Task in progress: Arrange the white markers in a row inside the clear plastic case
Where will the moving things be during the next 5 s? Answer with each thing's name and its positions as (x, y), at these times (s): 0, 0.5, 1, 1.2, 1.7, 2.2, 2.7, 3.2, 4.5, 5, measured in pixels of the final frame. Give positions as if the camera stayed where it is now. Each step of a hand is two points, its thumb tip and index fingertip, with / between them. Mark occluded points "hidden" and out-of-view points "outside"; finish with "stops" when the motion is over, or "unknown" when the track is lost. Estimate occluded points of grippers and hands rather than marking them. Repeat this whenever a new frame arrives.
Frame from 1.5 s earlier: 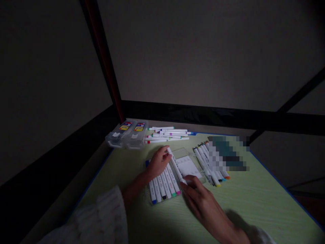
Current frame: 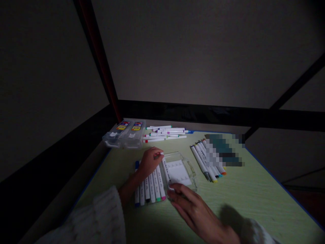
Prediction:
white marker with dark cap: (166, 172) (167, 173) (167, 173) (167, 172) (167, 171) (168, 170) (171, 168) (172, 170) (190, 159) (196, 159)
right hand: (175, 203)/(165, 196) (176, 203)/(165, 197) (176, 203)/(164, 197) (176, 203)/(166, 197) (176, 204)/(166, 197) (180, 203)/(170, 196) (186, 202)/(176, 192) (187, 202)/(179, 188) (191, 181)/(184, 175) (198, 175)/(191, 174)

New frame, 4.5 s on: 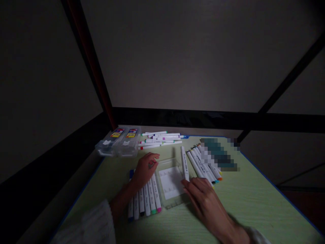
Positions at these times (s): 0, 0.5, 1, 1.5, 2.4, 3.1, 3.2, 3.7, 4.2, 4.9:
white marker with dark cap: (185, 166) (191, 166) (189, 165) (191, 166) (193, 170) stops
left hand: (156, 163)/(160, 157) (156, 164)/(161, 160) (157, 164)/(160, 163) (157, 164)/(161, 164) (158, 165)/(161, 166) (158, 165)/(161, 166) (157, 165)/(160, 165) (155, 161)/(156, 154) (167, 155)/(162, 139) (166, 148)/(163, 136)
right hand: (187, 190)/(179, 184) (193, 183)/(187, 182) (197, 182)/(189, 172) (202, 182)/(196, 169) (197, 190)/(187, 182) (181, 213)/(172, 211) (181, 213)/(172, 211) (180, 215)/(171, 211) (180, 219)/(171, 215) (181, 220)/(171, 215)

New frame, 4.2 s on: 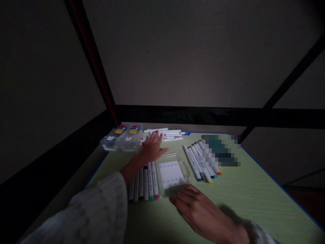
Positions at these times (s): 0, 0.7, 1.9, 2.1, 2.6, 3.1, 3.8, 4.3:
left hand: (167, 150)/(162, 135) (167, 144)/(164, 133) (145, 154)/(156, 146) (150, 152)/(159, 146) (154, 152)/(160, 148) (161, 151)/(162, 143) (163, 149)/(164, 149) (159, 151)/(159, 149)

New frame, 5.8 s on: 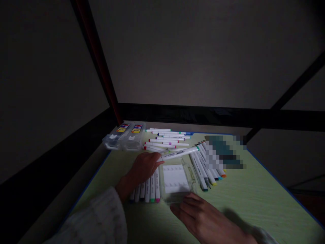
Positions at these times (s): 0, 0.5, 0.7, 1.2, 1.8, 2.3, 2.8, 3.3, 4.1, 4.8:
white marker with green cap: (178, 154) (180, 155) (183, 163) (184, 172) (181, 177) (179, 180) (175, 182) (171, 181) (168, 180) (168, 181)
left hand: (163, 162)/(158, 160) (164, 164)/(159, 161) (166, 169)/(161, 165) (168, 175)/(162, 170) (164, 167)/(169, 156) (166, 167)/(167, 155) (162, 164)/(169, 151) (159, 162)/(166, 148) (157, 162)/(160, 155) (158, 163)/(162, 158)
right hand: (181, 217)/(170, 211) (188, 211)/(176, 204) (199, 199)/(188, 189) (199, 188)/(194, 174) (197, 195)/(191, 187) (192, 202)/(184, 192) (183, 223)/(177, 203) (181, 221)/(171, 205) (174, 215)/(166, 197) (173, 214)/(167, 198)

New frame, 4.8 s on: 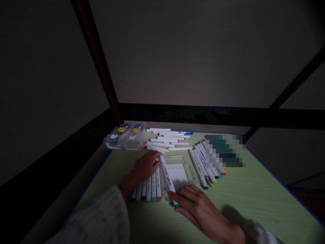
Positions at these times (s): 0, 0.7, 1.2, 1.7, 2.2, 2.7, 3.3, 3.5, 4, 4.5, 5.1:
white marker with green cap: (169, 179) (168, 179) (168, 179) (166, 178) (166, 177) (166, 178) (167, 177) (168, 178) (169, 178) (171, 177) (174, 174)
right hand: (175, 211)/(168, 196) (173, 210)/(166, 195) (173, 210)/(166, 194) (170, 211)/(163, 196) (169, 208)/(163, 193) (168, 209)/(162, 196) (169, 208)/(163, 195) (170, 207)/(164, 193) (172, 205)/(165, 192) (177, 200)/(169, 189) (184, 197)/(171, 182)

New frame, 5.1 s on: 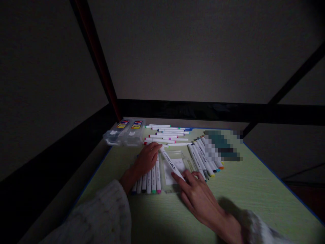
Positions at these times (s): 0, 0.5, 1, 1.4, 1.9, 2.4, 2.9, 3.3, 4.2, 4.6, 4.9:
white marker with green cap: (174, 167) (177, 164) (178, 162) (184, 155) (198, 157) stops
left hand: (156, 153)/(164, 146) (157, 154)/(166, 147) (158, 155)/(167, 148) (158, 156)/(167, 149) (158, 157)/(166, 153) (158, 157)/(166, 155) (159, 157)/(166, 156) (159, 158)/(166, 156) (159, 157)/(166, 155) (158, 154)/(163, 148) (162, 156)/(161, 147)
right hand: (184, 189)/(171, 175) (190, 184)/(178, 178) (192, 183)/(176, 170) (196, 175)/(183, 162) (208, 169)/(197, 154) (211, 172)/(199, 159) (212, 175)/(197, 158) (212, 175)/(197, 158) (199, 174)/(188, 165) (182, 193)/(174, 189) (179, 195)/(171, 193)

